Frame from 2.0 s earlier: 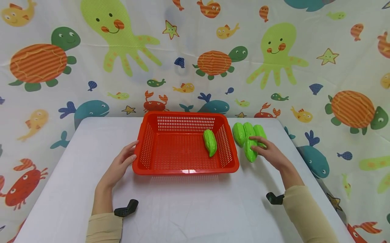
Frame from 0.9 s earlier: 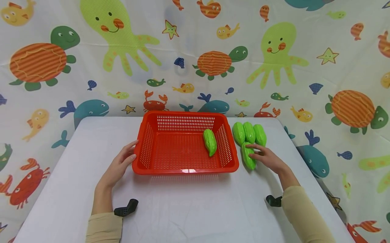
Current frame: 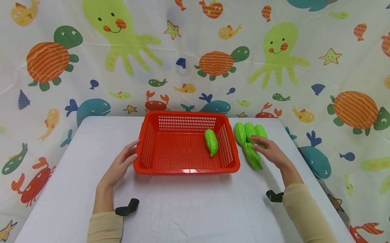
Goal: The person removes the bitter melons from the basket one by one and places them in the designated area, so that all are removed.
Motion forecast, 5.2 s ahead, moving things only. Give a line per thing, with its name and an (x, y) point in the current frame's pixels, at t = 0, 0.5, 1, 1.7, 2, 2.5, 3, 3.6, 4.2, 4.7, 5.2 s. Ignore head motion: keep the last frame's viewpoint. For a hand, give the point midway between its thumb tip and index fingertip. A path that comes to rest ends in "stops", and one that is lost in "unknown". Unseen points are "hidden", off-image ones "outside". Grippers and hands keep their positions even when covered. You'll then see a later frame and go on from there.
right hand: (248, 143) (243, 129) (234, 112) (225, 102) (222, 102) (217, 106) (212, 113) (208, 114) (206, 117) (203, 122) (202, 127)

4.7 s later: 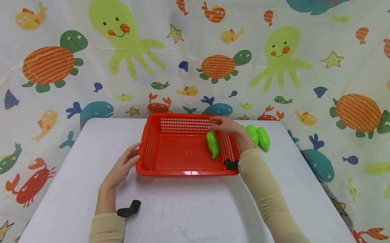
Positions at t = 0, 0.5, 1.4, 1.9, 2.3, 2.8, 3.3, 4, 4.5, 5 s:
green bitter melon: (213, 144) (213, 144) (212, 145) (211, 145) (210, 145) (211, 144) (212, 142) (218, 130) (230, 130) (246, 139)
right hand: (205, 125) (204, 129) (202, 137) (201, 140) (200, 141) (199, 141) (200, 138) (208, 124) (222, 122) (240, 131)

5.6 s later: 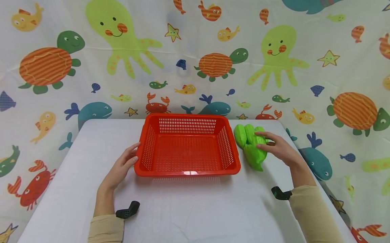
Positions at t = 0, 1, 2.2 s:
green bitter melon: (259, 148) (267, 159) (263, 158)
right hand: (253, 140) (262, 152) (260, 152)

